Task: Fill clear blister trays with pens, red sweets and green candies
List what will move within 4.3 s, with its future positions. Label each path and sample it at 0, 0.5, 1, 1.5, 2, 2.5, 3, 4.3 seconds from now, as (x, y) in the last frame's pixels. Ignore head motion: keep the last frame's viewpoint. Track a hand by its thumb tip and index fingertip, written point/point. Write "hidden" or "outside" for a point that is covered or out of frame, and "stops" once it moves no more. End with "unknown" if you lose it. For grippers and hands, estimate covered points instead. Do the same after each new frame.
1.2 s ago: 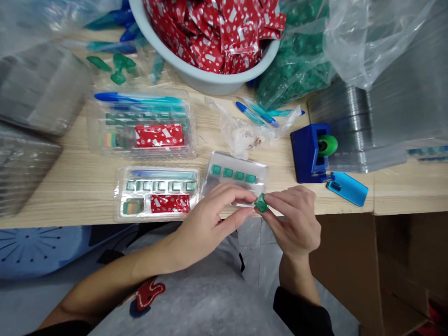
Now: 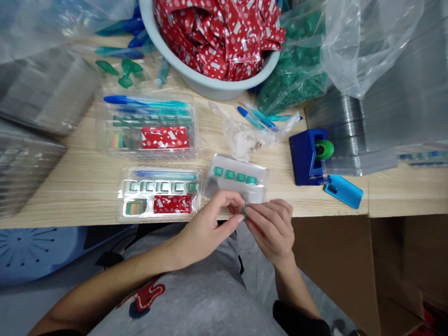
clear blister tray with a row of green candies: (237, 180) (237, 180) (237, 180) (237, 180) (246, 186) (243, 186) (243, 187) hidden
green candy: (244, 212) (263, 183) (261, 183) (262, 183) (263, 183) (262, 182) (260, 182) (249, 223)
left hand: (239, 213)/(243, 205) (226, 202)/(233, 197) (212, 196)/(221, 194) (211, 180)/(217, 166) (221, 181)/(228, 171) (241, 199)/(237, 204) (247, 204)/(246, 207) (241, 234)/(246, 224)
right hand: (248, 214)/(246, 210) (265, 182)/(263, 179) (257, 183)/(257, 177) (268, 189)/(268, 177) (269, 191)/(269, 177) (258, 210)/(264, 189) (255, 207)/(263, 188) (241, 243)/(286, 222)

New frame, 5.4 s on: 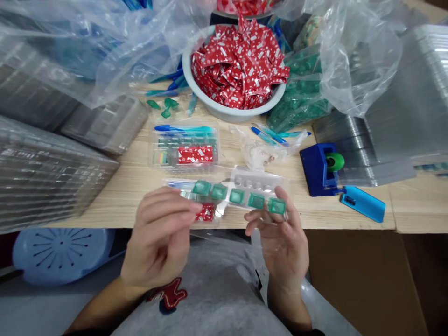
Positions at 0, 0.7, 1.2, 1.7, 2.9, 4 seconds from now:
clear blister tray with a row of green candies: (234, 207) (248, 215) (223, 211) (220, 209) (261, 204) (245, 235)
green candy: (277, 206) (290, 200) (261, 196) (260, 198) (270, 154) (248, 198)
left hand: (183, 219)/(200, 218) (158, 205)/(166, 194) (169, 197)/(176, 185) (160, 188)/(170, 180) (220, 255)/(236, 260) (199, 266)/(207, 228)
right hand: (282, 217)/(278, 191) (303, 212)/(278, 195) (289, 201)/(259, 207) (290, 214)/(263, 190) (222, 263)/(254, 242) (248, 234)/(255, 212)

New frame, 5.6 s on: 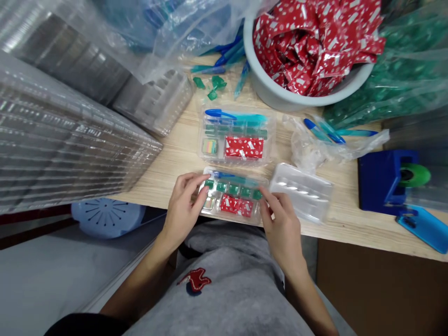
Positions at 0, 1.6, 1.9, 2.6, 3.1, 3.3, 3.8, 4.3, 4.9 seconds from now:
handful of green candies: hidden hidden hidden (332, 205) (325, 207) (316, 209) (317, 227) (306, 239) (294, 231)
left hand: (204, 188)/(209, 175) (245, 191)/(256, 186) (240, 188)/(249, 184) (314, 205)/(330, 186) (302, 203)/(310, 201) (299, 204)/(305, 202) (304, 229)/(311, 225) (300, 245)/(299, 243) (282, 224)/(286, 226)

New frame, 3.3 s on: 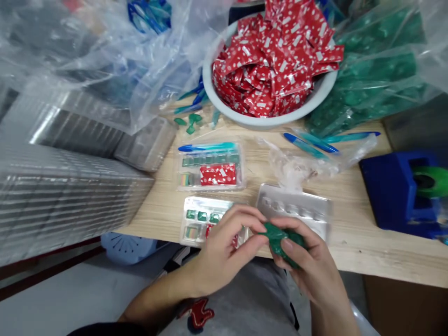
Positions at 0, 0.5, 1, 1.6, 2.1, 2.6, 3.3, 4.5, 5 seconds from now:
clear blister tray with a row of green candies: (209, 220) (209, 220) (209, 220) (209, 220) (209, 220) (216, 221) (213, 221) (257, 275) (257, 275)
green candy: (240, 220) (240, 220) (240, 220) (240, 220) (240, 220) (239, 220) (243, 226) (302, 272) (295, 272)
handful of green candies: (281, 240) (287, 262) (271, 279) (259, 268) (280, 277) (288, 253) (264, 261) (339, 308) (324, 303)
blue and teal pen: (305, 147) (305, 147) (305, 147) (305, 147) (305, 147) (305, 147) (305, 147) (317, 154) (308, 145)
left hand: (261, 235)/(266, 233) (266, 266)/(277, 261) (255, 289)/(266, 283) (239, 261)/(246, 263) (249, 277)/(261, 277) (204, 220)/(206, 204) (175, 238)/(174, 209) (301, 145)/(303, 150) (246, 144)/(244, 144)
right hand: (279, 237)/(271, 222) (281, 265)/(278, 248) (267, 292)/(262, 271) (260, 275)/(257, 248) (262, 277)/(263, 263) (275, 256)/(277, 245) (257, 265)/(252, 252) (338, 321)/(323, 293) unknown

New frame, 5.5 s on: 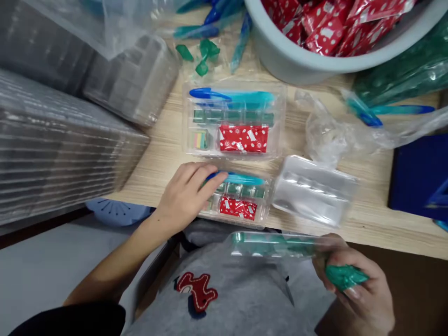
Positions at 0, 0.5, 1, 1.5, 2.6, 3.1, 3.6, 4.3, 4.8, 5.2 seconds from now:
clear blister tray with a row of green candies: (277, 248) (249, 231) (229, 219) (233, 191) (245, 202) stops
green candy: (308, 246) (286, 230) (258, 225) (262, 195) (266, 199) (266, 199) (266, 199) hidden hidden hidden
handful of green candies: (345, 276) (315, 251) (295, 244) (285, 213) (306, 248) (327, 264) (325, 256) (383, 269) (331, 259) (317, 231)
green candy: hidden hidden hidden hidden hidden hidden hidden (313, 219) (311, 223) (302, 182)
left hand: (212, 181)/(226, 174) (192, 200)/(211, 182) (182, 212)/(189, 204) (196, 183)/(195, 175) (283, 241)/(294, 237) (286, 248)/(305, 265) (295, 252)/(306, 239) (316, 221)/(307, 214) (303, 226)/(319, 222) (307, 188)/(303, 178)
right hand: (347, 282)/(320, 263) (315, 252)/(303, 238) (282, 243)/(279, 232) (273, 215)/(274, 203) (285, 254)/(292, 239) (305, 259)/(314, 256) (306, 252)/(319, 247) (386, 267)/(385, 258) (322, 260)/(319, 225) (323, 223)/(307, 187)

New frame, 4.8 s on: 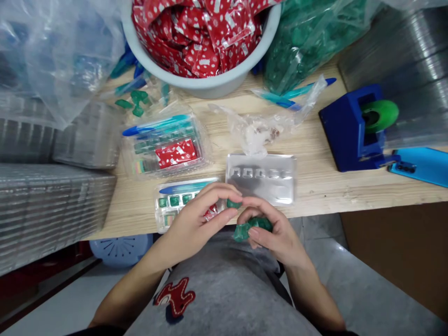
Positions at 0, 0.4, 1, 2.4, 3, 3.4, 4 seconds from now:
handful of green candies: (252, 228) (251, 208) (260, 210) (244, 212) (247, 214) (254, 214) (257, 212)
green candy: (234, 203) (235, 172) (236, 171) (236, 186) (237, 194) (236, 176) (236, 178)
left hand: (231, 207)/(240, 200) (238, 175)/(237, 168) (232, 171)/(237, 169) (232, 190)/(243, 180) (235, 198)/(234, 196) (234, 182)/(241, 173) (238, 181)/(244, 178)
right hand: (245, 232)/(239, 202) (247, 200)/(242, 174) (259, 202)/(253, 180) (232, 213)/(239, 186) (236, 215)/(241, 188) (243, 214)/(245, 196) (248, 210)/(248, 186)

